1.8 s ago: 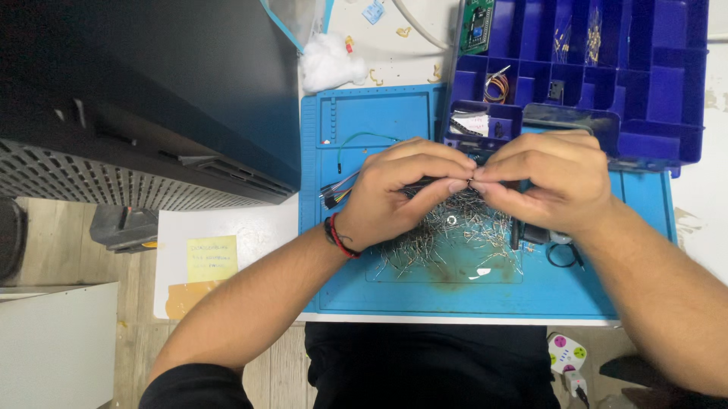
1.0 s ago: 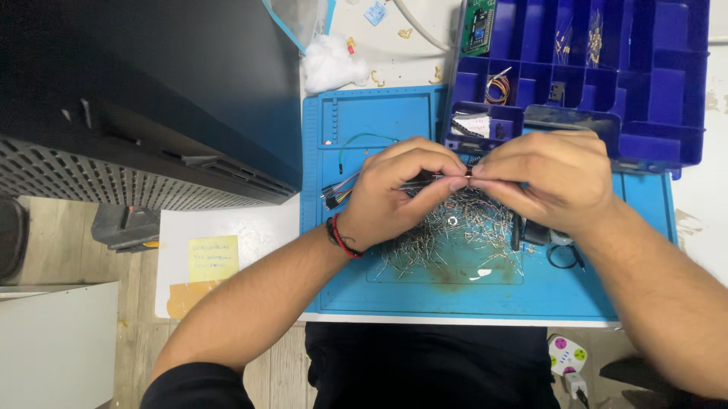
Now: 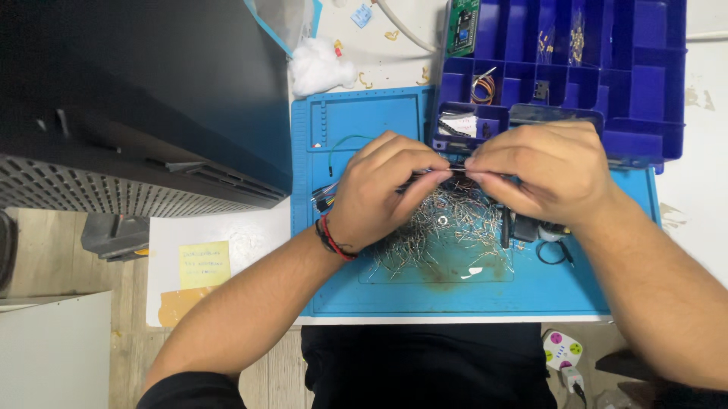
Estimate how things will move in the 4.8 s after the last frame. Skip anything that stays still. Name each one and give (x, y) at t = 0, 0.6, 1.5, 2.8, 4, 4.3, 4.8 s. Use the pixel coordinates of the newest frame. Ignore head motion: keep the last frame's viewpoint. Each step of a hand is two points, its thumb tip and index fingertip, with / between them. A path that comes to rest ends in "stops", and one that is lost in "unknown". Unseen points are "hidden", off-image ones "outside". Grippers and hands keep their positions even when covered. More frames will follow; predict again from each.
small resistor with thin leads: (457, 170) (561, 26) hidden hidden hidden hidden hidden
blue jumper wire: hidden hidden (460, 170) (449, 194) (453, 153) (451, 156) (448, 162)
left hand: (449, 174)/(444, 167) (447, 169)/(446, 166) (444, 177)/(438, 174) (460, 221)/(466, 213) (447, 175)/(458, 149) (443, 179)/(455, 168) (443, 170)/(440, 151)
right hand: (468, 171)/(471, 165) (587, 33)/(598, 12) (474, 169)/(481, 166) (460, 152)/(455, 148) (456, 161)/(467, 160) (449, 169)/(448, 154) (458, 165)/(464, 159)

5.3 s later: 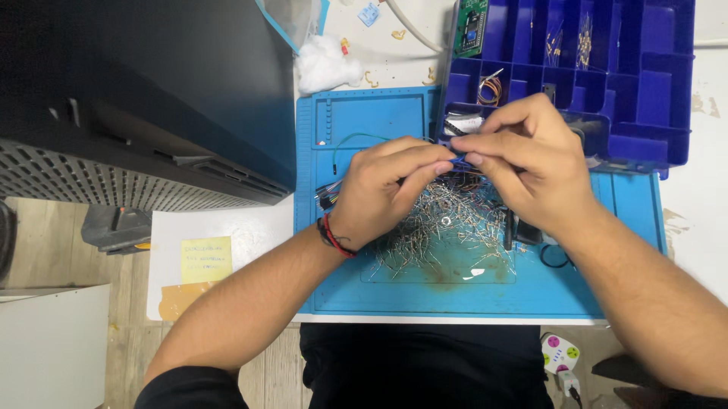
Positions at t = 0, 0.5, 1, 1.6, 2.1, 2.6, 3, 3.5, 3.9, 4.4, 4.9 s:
blue jumper wire: (460, 162) (459, 165) (460, 162) (491, 87) stops
purple jumper wire: hidden hidden hidden hidden hidden hidden (445, 162) (477, 185) (417, 138) (496, 169) (439, 162)
left hand: (445, 162)/(457, 155) (448, 161)/(456, 155) (447, 164)/(459, 155) (451, 167)/(450, 171) (449, 187)/(460, 174) (452, 174)/(448, 171) (421, 151)/(421, 155) (468, 206)/(477, 205) (386, 123)/(401, 110) (458, 203)/(476, 200) (429, 151)/(438, 138)
right hand: (470, 144)/(458, 141) (461, 175)/(463, 145) (467, 149)/(462, 156) (508, 63)/(508, 80) (481, 111)/(489, 78) (476, 156)/(484, 145) (468, 165)/(460, 145) (483, 155)/(471, 138) (443, 199)/(434, 190) (550, 158)/(539, 150) (442, 192)/(450, 192)

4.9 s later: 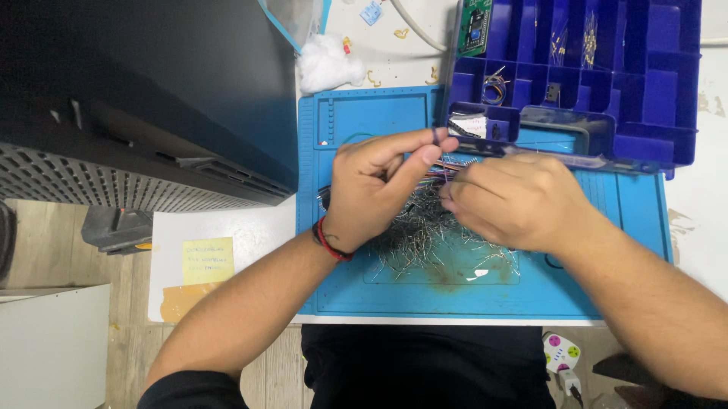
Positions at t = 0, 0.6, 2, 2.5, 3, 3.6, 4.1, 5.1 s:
purple jumper wire: (442, 162) (469, 168) (467, 164) (467, 165) (462, 156) (495, 127) (493, 86) (495, 89)
left hand: (433, 151)/(442, 138) (464, 183)/(468, 176) (455, 169)/(460, 164) (457, 169)/(456, 167) (451, 163)/(453, 164) (455, 168)/(460, 143) (449, 164)/(458, 150) (442, 207)/(434, 196)
right hand: (445, 192)/(454, 193) (478, 163)/(470, 155) (475, 153)/(471, 146) (450, 195)/(468, 150) (471, 164)/(483, 151) (508, 111)/(506, 112) (508, 68)/(505, 67) (482, 165)/(486, 163)

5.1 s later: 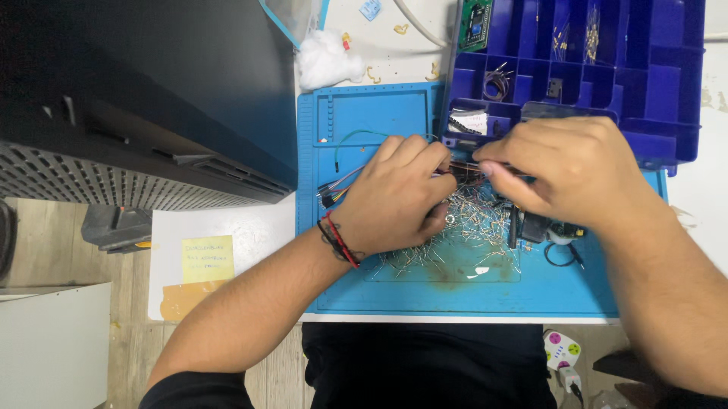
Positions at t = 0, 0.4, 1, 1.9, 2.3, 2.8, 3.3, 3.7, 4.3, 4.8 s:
small resistor with thin leads: hidden hidden (464, 172) (467, 169) (467, 174) (468, 173) (471, 179) (472, 175) (468, 181) (468, 187)
left hand: (442, 205)/(434, 193) (442, 182)/(439, 181) (459, 177)/(458, 176) (457, 171)/(458, 172) (457, 176)/(458, 173) (455, 175)/(458, 171) (455, 181)/(465, 173) (456, 179)/(463, 171) (456, 179)/(457, 178) (462, 187)/(462, 183)
right hand: (482, 162)/(487, 160) (466, 198)/(468, 171) (469, 173)/(481, 171) (477, 157)/(484, 155) (469, 174)/(478, 171) (469, 175)/(483, 169) (470, 180)/(481, 177) (471, 175)/(483, 176) (469, 185)/(480, 182) (470, 190)/(475, 186)

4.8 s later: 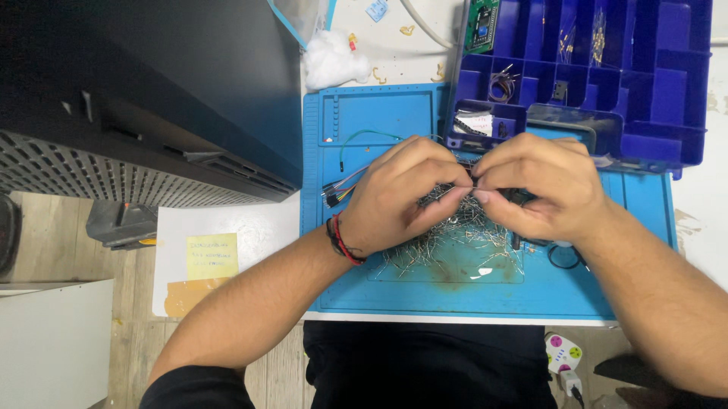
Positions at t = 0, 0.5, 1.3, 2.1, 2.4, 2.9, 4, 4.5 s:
small resistor with thin leads: (473, 187) (472, 184) (476, 178) (476, 180) (480, 168) (558, 65) hidden hidden
left hand: (468, 187)/(467, 184) (469, 191)/(468, 183) (461, 181)/(470, 174) (465, 181)/(471, 176) (459, 174)/(469, 173) (466, 168)/(457, 136) (463, 172)/(461, 166) (462, 173)/(460, 168)
right hand: (475, 190)/(480, 186) (469, 178)/(481, 180) (480, 176)/(487, 173) (479, 180)/(483, 178) (483, 177)/(492, 172) (580, 71)/(596, 99) (554, 14)/(554, 12) (552, 6)/(545, 4)

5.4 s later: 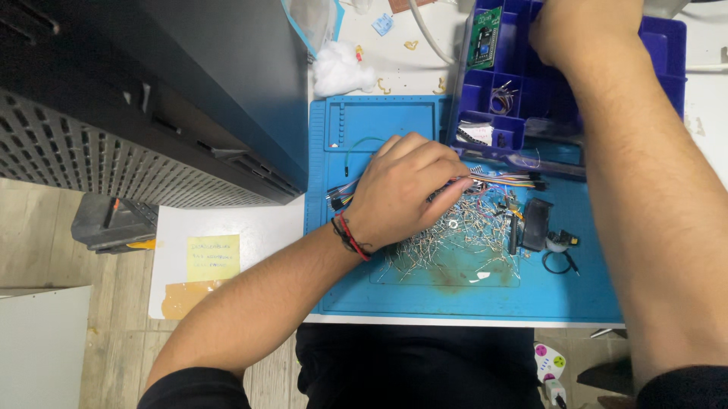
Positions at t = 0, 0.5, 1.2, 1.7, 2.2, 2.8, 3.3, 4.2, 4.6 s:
left hand: (469, 182)/(462, 180) (469, 180)/(462, 179) (467, 180)/(462, 179) (469, 181)/(459, 178) (468, 181)/(458, 178) (467, 181)/(458, 179) (432, 179)/(464, 155) (473, 186)/(472, 170) (487, 204)/(484, 176)
right hand: (547, 25)/(552, 17) (547, 33)/(554, 23) (535, 41)/(560, 39) (532, 37)/(551, 42) (536, 37)/(560, 32) (574, 41)/(593, 42) (472, 208)/(480, 206) (484, 180)/(480, 176) (485, 192)/(493, 193)

